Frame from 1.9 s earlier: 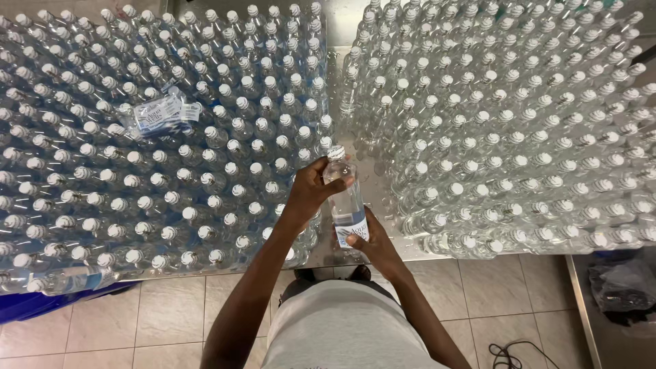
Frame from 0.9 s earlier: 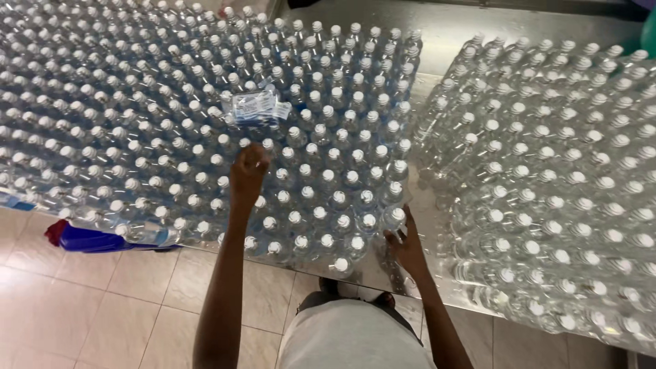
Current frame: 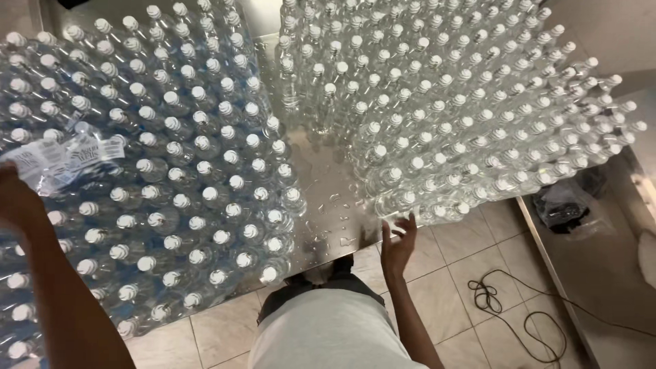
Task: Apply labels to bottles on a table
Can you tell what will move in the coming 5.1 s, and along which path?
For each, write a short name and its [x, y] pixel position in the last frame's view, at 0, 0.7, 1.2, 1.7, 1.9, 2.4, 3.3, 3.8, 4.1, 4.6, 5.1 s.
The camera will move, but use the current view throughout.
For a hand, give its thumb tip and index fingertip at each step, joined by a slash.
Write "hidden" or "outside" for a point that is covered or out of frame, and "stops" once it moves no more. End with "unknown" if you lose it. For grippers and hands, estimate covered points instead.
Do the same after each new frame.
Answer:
clear water bottle: [395, 213] [368, 220] [306, 201] [308, 202] [308, 200] [316, 212] [315, 205] [318, 221] [298, 227] stops
blue and white label sleeve: [31, 159] [139, 157] [271, 173] [285, 184] [299, 193] [323, 228] [326, 237] hidden hidden hidden hidden
left hand: [4, 159]/[9, 172] [125, 155]/[123, 148] [256, 164]/[255, 166] [283, 180]/[263, 163] [301, 192]/[276, 173] [319, 201]/[293, 166] [321, 205]/[302, 165] [279, 218]/[266, 185] [118, 204]/[105, 194] [77, 149]/[77, 155] [43, 141]/[39, 144]
right hand: [383, 221]/[409, 213] [348, 226]/[354, 222] [309, 225]/[324, 191] [309, 229]/[326, 194] [308, 234]/[333, 183] [347, 230]/[332, 173] [327, 244]/[319, 195] [310, 237]/[320, 202] [287, 242]/[305, 207] [376, 234]/[388, 223] [405, 210]/[430, 218]

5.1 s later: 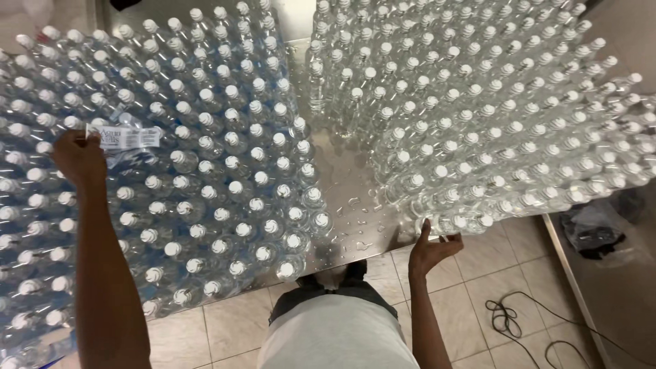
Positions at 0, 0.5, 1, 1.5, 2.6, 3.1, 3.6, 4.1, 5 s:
clear water bottle: [425, 229] [375, 241] [357, 217] [359, 216] [323, 208] [346, 225] [317, 250] stops
blue and white label sleeve: [108, 136] [223, 158] [322, 189] [342, 198] [337, 240] hidden hidden hidden hidden
left hand: [98, 131]/[94, 134] [217, 159]/[207, 151] [320, 183]/[317, 181] [352, 203]/[326, 184] [322, 184]/[318, 169] [358, 237]/[351, 195] [141, 202]/[130, 189] [128, 140]/[105, 129] [77, 133]/[80, 143]
right hand: [428, 221]/[453, 231] [379, 250]/[391, 227] [345, 235]/[363, 204] [349, 238]/[379, 188] [348, 241]/[338, 203] [349, 251]/[364, 208] [313, 259]/[329, 233] [320, 263]/[344, 231] [444, 222]/[478, 228]

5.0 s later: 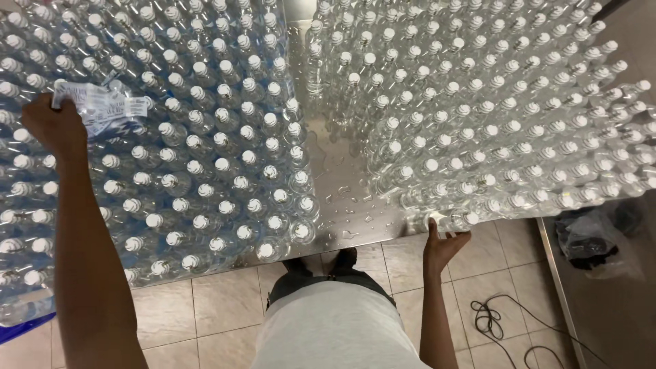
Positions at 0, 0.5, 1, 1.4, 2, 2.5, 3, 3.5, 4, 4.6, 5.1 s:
clear water bottle: [436, 222] [435, 232] [414, 225] [370, 223] [336, 218] [322, 218] [340, 225] [374, 175] [403, 65] outside outside
blue and white label sleeve: [77, 96] [247, 152] [326, 193] [333, 189] [318, 190] [334, 219] [347, 222] [368, 207] [389, 121] outside [296, 22]
left hand: [68, 99]/[71, 109] [245, 153]/[247, 145] [334, 191]/[330, 186] [335, 184]/[336, 185] [314, 195]/[303, 177] [322, 226]/[323, 212] [341, 236]/[344, 219] [370, 214]/[369, 193] [366, 162]/[353, 147] [326, 122]/[326, 115] [294, 58]/[297, 54]
right hand: [434, 219]/[468, 228] [416, 234]/[450, 231] [398, 233]/[423, 218] [370, 243]/[384, 208] [335, 240]/[349, 201] [325, 249]/[349, 191] [325, 172]/[331, 176] [368, 106]/[372, 118] outside/[401, 1] outside outside

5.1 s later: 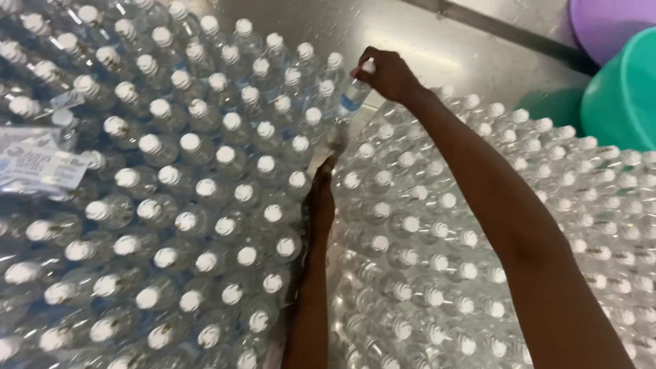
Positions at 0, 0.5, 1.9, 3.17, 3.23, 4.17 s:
left hand: [322, 170]/[330, 157] [339, 129]/[353, 131] [333, 213]/[335, 195] [303, 321]/[300, 289] [304, 328]/[302, 299] [312, 249]/[335, 237]
right hand: [350, 72]/[359, 68] [395, 74]/[409, 78] [349, 173]/[347, 172] [312, 306]/[312, 281] [311, 313]/[312, 288] [378, 158]/[379, 161]

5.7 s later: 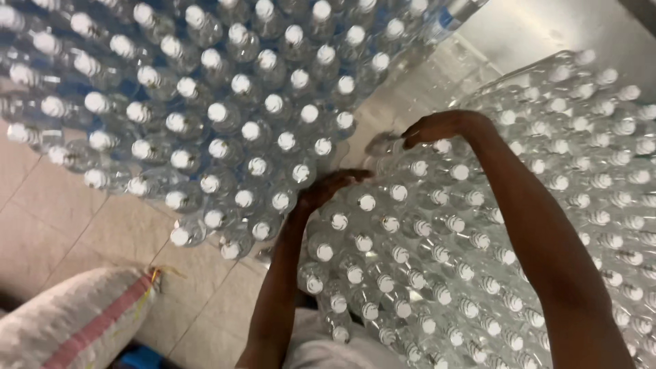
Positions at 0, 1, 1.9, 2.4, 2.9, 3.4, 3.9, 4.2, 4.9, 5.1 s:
pile of label sleeves: outside outside outside outside outside outside outside outside [179, 58] [214, 90]
left hand: [358, 181]/[376, 176] [334, 199]/[348, 178] [300, 242]/[311, 220] [192, 299]/[225, 296] outside outside outside outside [109, 33]/outside [158, 89]/[165, 49]
right hand: [400, 137]/[403, 139] [402, 156]/[386, 160] [381, 363]/[363, 325] outside/[338, 349] [203, 121]/[204, 109] outside outside outside [184, 57]/[224, 25] [224, 84]/[253, 54]

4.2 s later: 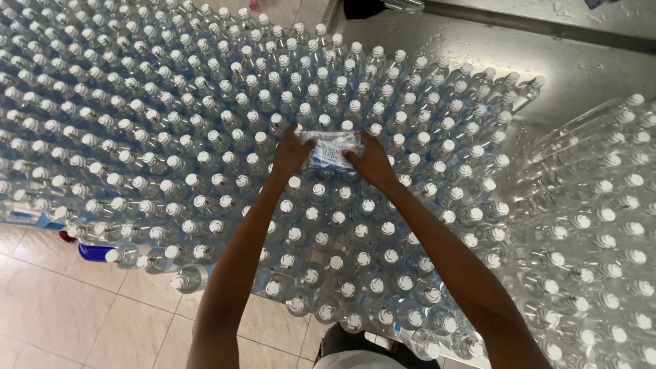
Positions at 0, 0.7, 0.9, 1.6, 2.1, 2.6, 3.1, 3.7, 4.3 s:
pile of label sleeves: [331, 150] [415, 218] [426, 228] [419, 224] stops
blue and white label sleeve: hidden hidden hidden [440, 219] [479, 268] [516, 356] outside [509, 367] outside
left hand: [317, 141]/[297, 126] [402, 222]/[378, 195] [413, 243]/[390, 215] [401, 255]/[392, 228] [469, 281]/[458, 239] [514, 351]/[513, 327] [516, 360]/[514, 349] [502, 352]/[497, 351] outside/[537, 364]
right hand: [342, 154]/[359, 133] [428, 217]/[434, 187] [439, 222]/[444, 196] [451, 213]/[451, 207] [493, 275]/[495, 263] outside/[553, 364] outside outside outside

